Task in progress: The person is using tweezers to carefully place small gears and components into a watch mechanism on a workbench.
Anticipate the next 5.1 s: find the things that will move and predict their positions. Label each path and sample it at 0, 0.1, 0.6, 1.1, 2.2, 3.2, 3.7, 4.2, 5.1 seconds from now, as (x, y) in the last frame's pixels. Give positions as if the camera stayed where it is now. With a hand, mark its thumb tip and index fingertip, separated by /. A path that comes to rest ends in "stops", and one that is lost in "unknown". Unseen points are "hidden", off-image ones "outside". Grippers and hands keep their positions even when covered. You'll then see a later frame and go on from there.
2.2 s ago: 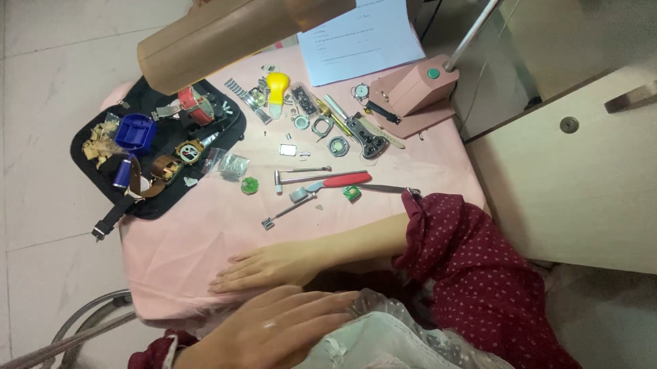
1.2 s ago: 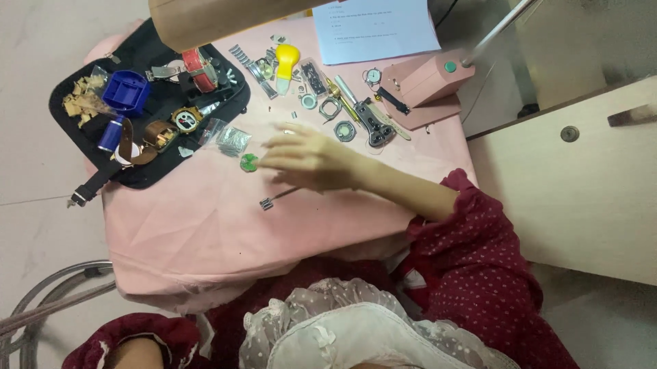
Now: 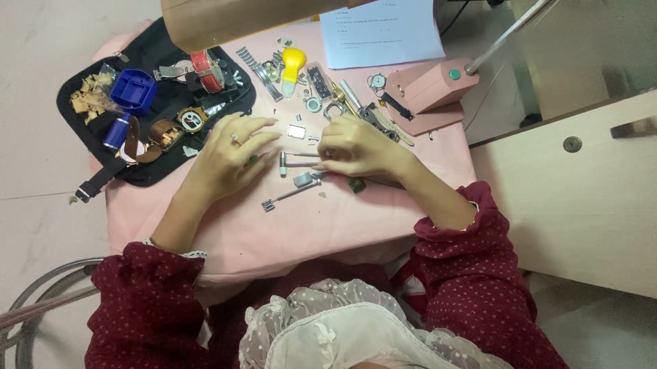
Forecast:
small metal watchmaker's hammer: (308, 164) (308, 165) (308, 168) (307, 170) (296, 151) (300, 162) (306, 159) stops
left hand: (273, 153)/(277, 136) (277, 158)/(282, 139) (285, 169)/(285, 133) (288, 178)/(285, 157) (268, 152)/(257, 153) (287, 174)/(271, 177) (274, 172)/(275, 160) (276, 155)/(279, 148) (267, 144)/(275, 130)
right hand: (318, 163)/(323, 158) (317, 167)/(321, 158) (318, 164)/(318, 156) (313, 172)/(320, 156) (310, 146)/(318, 144) (311, 147)/(310, 146) (319, 132)/(333, 145) (315, 134)/(333, 146) (314, 135)/(332, 146)

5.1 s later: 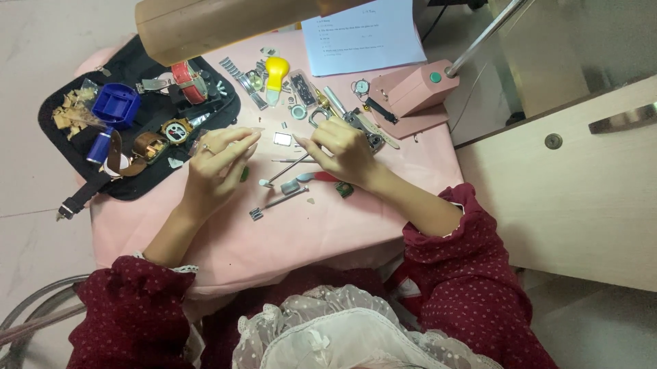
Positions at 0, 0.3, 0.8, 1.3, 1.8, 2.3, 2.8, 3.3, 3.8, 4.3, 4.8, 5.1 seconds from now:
small grey metal block: (289, 188) (289, 188) (289, 188) (289, 188) (289, 188) (289, 188) (289, 188) (289, 188) (290, 184) (284, 179) (277, 174) (276, 172)
left hand: (252, 149)/(261, 135) (250, 151)/(260, 136) (225, 145)/(254, 122) (226, 147)/(251, 119) (214, 145)/(248, 115) (212, 146)/(250, 118) (219, 138)/(258, 126) (274, 177)/(279, 165) (286, 189)/(282, 175) (278, 185)/(273, 161) (269, 178)/(267, 146) (270, 183)/(266, 144)
right hand: (300, 139)/(319, 150) (300, 141)/(317, 151) (297, 144)/(316, 155) (294, 151)/(315, 159) (295, 151)/(316, 160) (293, 152)/(314, 161) (304, 136)/(325, 151) (310, 129)/(329, 146) (308, 127)/(330, 144) (303, 130)/(326, 144) (305, 129)/(325, 141) (307, 126)/(324, 140)

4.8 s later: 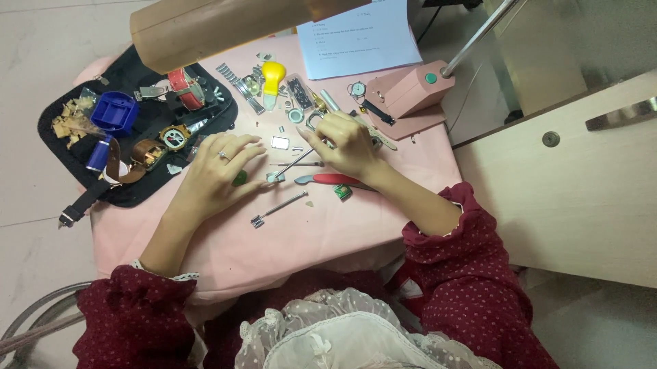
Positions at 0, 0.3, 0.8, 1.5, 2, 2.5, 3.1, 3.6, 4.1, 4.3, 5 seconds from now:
left hand: (267, 181)/(265, 150) (268, 187)/(264, 148) (272, 188)/(264, 137) stops

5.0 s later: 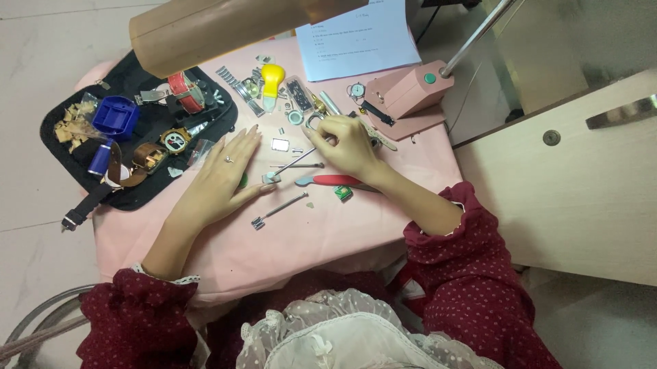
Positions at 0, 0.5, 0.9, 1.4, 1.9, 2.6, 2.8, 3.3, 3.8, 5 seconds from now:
left hand: (271, 188)/(261, 137) (272, 188)/(261, 137) (269, 187)/(261, 137) (269, 188)/(262, 137) (272, 189)/(262, 136) (271, 189)/(261, 137) (270, 189)/(261, 137) (271, 187)/(262, 162) (269, 187)/(260, 167) (268, 185)/(259, 167)
right hand: (308, 131)/(321, 143) (308, 131)/(320, 143) (301, 138)/(315, 145) stops

